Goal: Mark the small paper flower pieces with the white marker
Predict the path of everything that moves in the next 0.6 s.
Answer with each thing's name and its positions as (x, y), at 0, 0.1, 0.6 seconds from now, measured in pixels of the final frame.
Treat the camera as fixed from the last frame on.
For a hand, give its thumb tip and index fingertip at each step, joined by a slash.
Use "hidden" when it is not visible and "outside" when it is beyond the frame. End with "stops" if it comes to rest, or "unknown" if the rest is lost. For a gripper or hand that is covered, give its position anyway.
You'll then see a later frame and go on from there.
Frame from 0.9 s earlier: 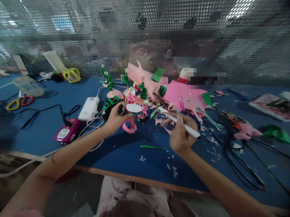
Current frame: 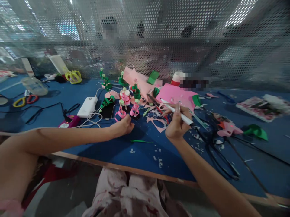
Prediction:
left hand: (128, 124)/(128, 128) (128, 124)/(130, 129) (137, 138)/(142, 142)

